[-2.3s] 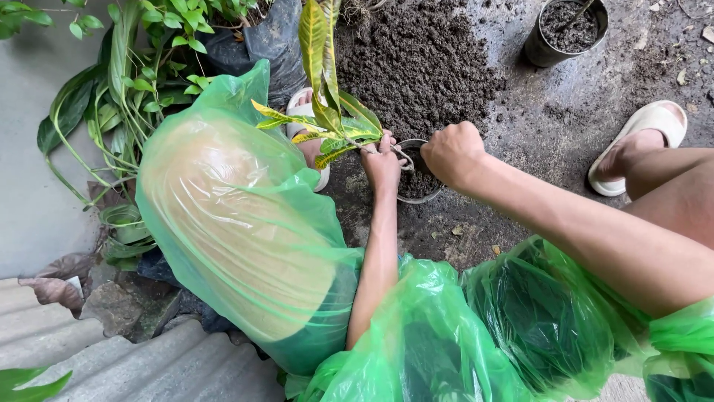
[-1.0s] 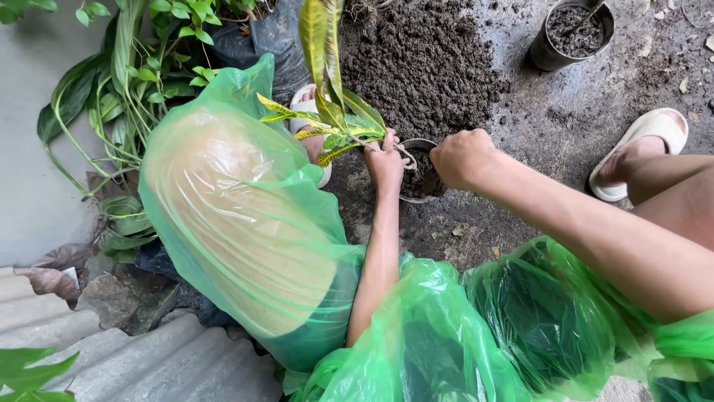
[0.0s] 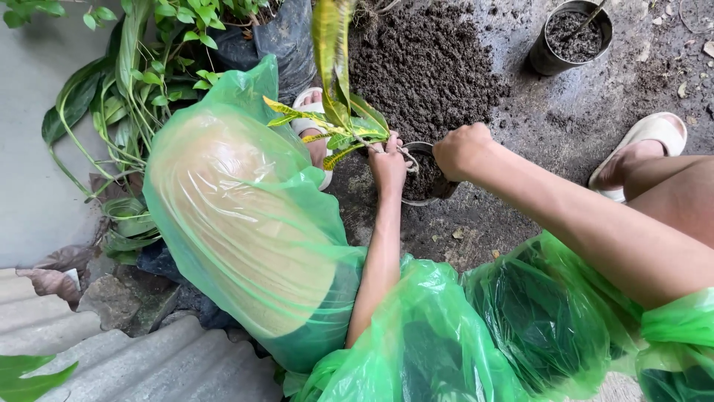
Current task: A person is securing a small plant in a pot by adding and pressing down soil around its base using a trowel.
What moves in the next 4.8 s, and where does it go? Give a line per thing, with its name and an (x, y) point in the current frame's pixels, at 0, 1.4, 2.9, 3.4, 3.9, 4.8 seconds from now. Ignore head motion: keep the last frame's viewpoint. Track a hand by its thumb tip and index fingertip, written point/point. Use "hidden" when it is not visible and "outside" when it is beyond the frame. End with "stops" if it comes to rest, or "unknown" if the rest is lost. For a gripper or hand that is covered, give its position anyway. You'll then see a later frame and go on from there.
yellow-green leafy croton plant: (340, 115) (363, 115) (349, 119) (336, 122) (346, 114) (344, 113)
metal hand trowel: (442, 182) (519, 145) (478, 167) (474, 161) (485, 159) (485, 159)
left hand: (391, 138)/(396, 139) (390, 135)/(397, 135) (390, 128)/(384, 130) (380, 132)/(382, 138) stops
right hand: (450, 154)/(462, 164) (579, 154)/(574, 154) (489, 191)/(497, 184) (480, 185)/(489, 178) (498, 190)/(505, 183) (498, 185)/(505, 177)

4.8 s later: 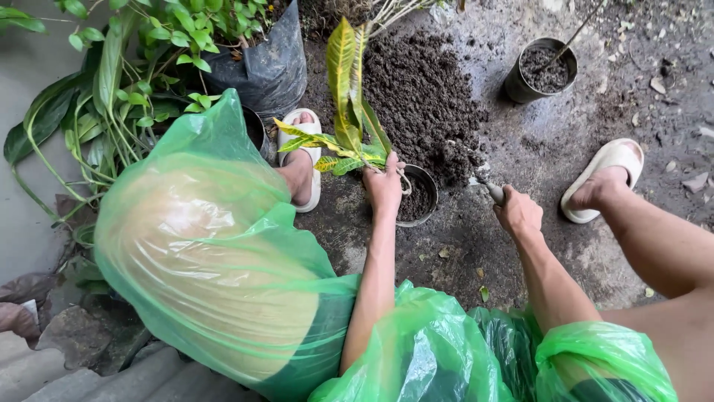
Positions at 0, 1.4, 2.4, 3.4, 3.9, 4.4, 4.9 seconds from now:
yellow-green leafy croton plant: (350, 134) (355, 126) (344, 138) (364, 127) stops
metal hand trowel: (483, 181) (475, 173) (448, 170) (441, 182) (439, 193) (436, 198) (436, 190)
left hand: (395, 156)/(389, 164) (397, 154)/(394, 162) (393, 151)/(388, 157) (396, 156)/(397, 161) stops
right hand: (496, 208)/(503, 200) (504, 204)/(506, 192) (486, 166)/(479, 161) (469, 172)/(480, 184) (466, 183)/(476, 193) stops

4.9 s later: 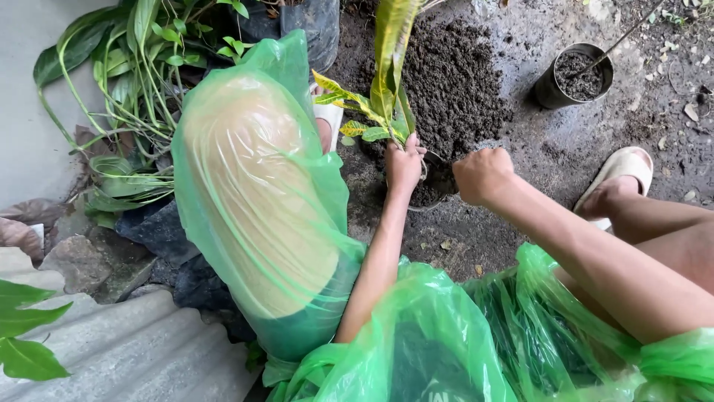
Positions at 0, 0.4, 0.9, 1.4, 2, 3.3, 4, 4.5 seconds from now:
yellow-green leafy croton plant: (384, 106) (384, 104) (375, 106) (371, 106) (367, 104) (355, 104) stops
metal hand trowel: (445, 179) (441, 188) (449, 168) (441, 151) (442, 148) (447, 139) (445, 147) (443, 148)
left hand: (413, 136)/(415, 144) (413, 136)/(416, 143) (407, 137)/(409, 143) (407, 135)/(411, 145) (403, 134)/(408, 144) (397, 129)/(402, 140) stops
right hand: (474, 175)/(481, 185) (469, 182)/(476, 192) (476, 164)/(486, 176) (469, 156)/(475, 160) (476, 147)/(480, 154) (494, 130)/(491, 141) (479, 136)/(486, 144) (480, 135)/(484, 145)

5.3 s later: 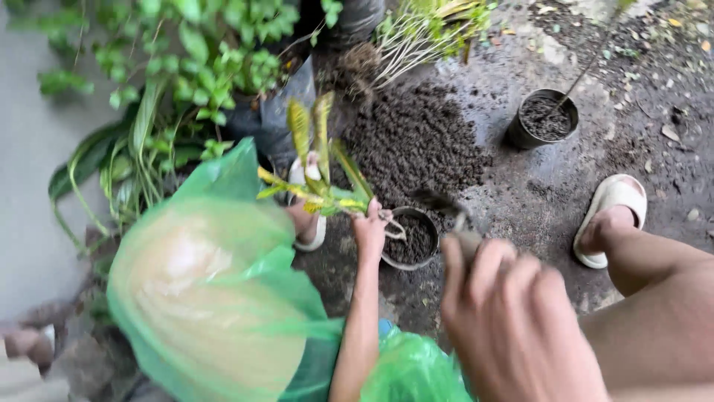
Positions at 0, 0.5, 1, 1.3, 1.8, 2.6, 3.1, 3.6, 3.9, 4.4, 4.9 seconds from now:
yellow-green leafy croton plant: (326, 188) (297, 191) (295, 196) (326, 185) (329, 174) (338, 167) stops
metal hand trowel: (455, 221) (473, 220) (440, 256) (486, 243) (450, 206) (431, 212) (428, 219) (422, 250) (424, 249) (432, 213) (429, 212)
left hand: (375, 202)/(382, 206) (355, 199)/(360, 205) (368, 206)/(366, 213) (382, 202)/(385, 207) (381, 190)/(382, 194) (383, 188)/(388, 197) stops
right hand: (481, 250)/(496, 248) (454, 237)/(444, 181) (482, 273)/(520, 287) (546, 284)/(519, 238) (495, 210)/(491, 216) (468, 211)/(474, 223) (463, 220)/(466, 230) (450, 249)/(456, 264) (453, 249)/(454, 260) (470, 214)/(460, 213) (464, 202)/(467, 206)

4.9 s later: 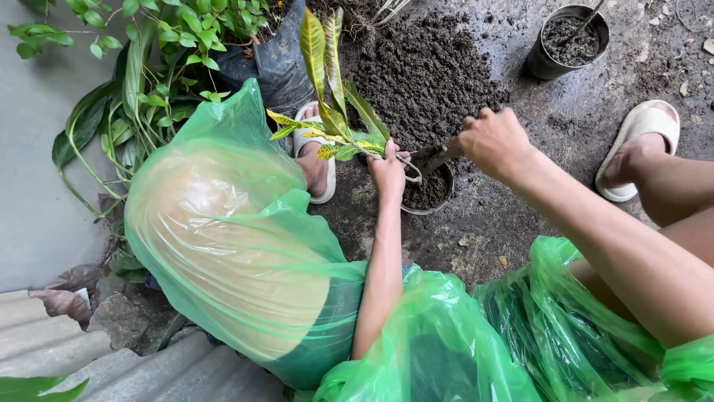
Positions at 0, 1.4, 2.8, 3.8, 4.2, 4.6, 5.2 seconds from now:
metal hand trowel: (438, 157) (437, 158) (437, 157) (518, 190) (509, 198) (510, 195) (479, 166)
right hand: (475, 142)/(478, 146) (468, 154)/(476, 163) (468, 142)/(474, 151) (558, 220)/(560, 220) (548, 240)/(541, 223) (555, 233)/(545, 222) (490, 192)/(495, 186)

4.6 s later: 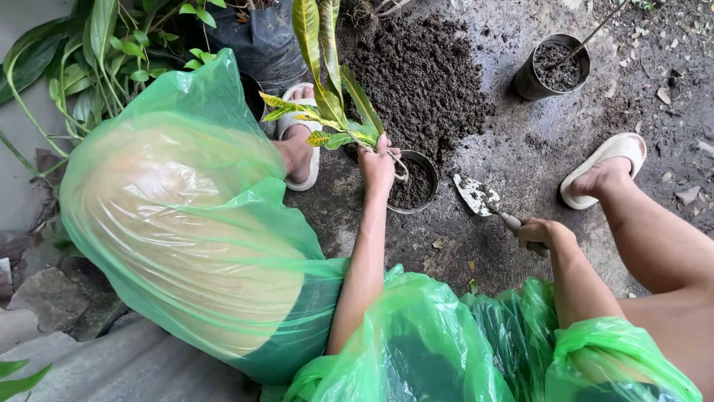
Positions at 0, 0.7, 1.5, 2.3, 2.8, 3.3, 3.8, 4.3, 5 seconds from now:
metal hand trowel: (489, 205) (465, 174) (446, 160) (439, 158) (434, 157) (436, 154) (442, 161) (437, 151) (437, 151)
right hand: (527, 246)/(517, 234) (473, 200)/(477, 195) (476, 177)/(480, 164) (478, 151)/(484, 160) (471, 154)/(480, 167) (479, 149)/(484, 161) (471, 152)/(475, 165) (479, 146)/(481, 158) (478, 148)/(484, 163)

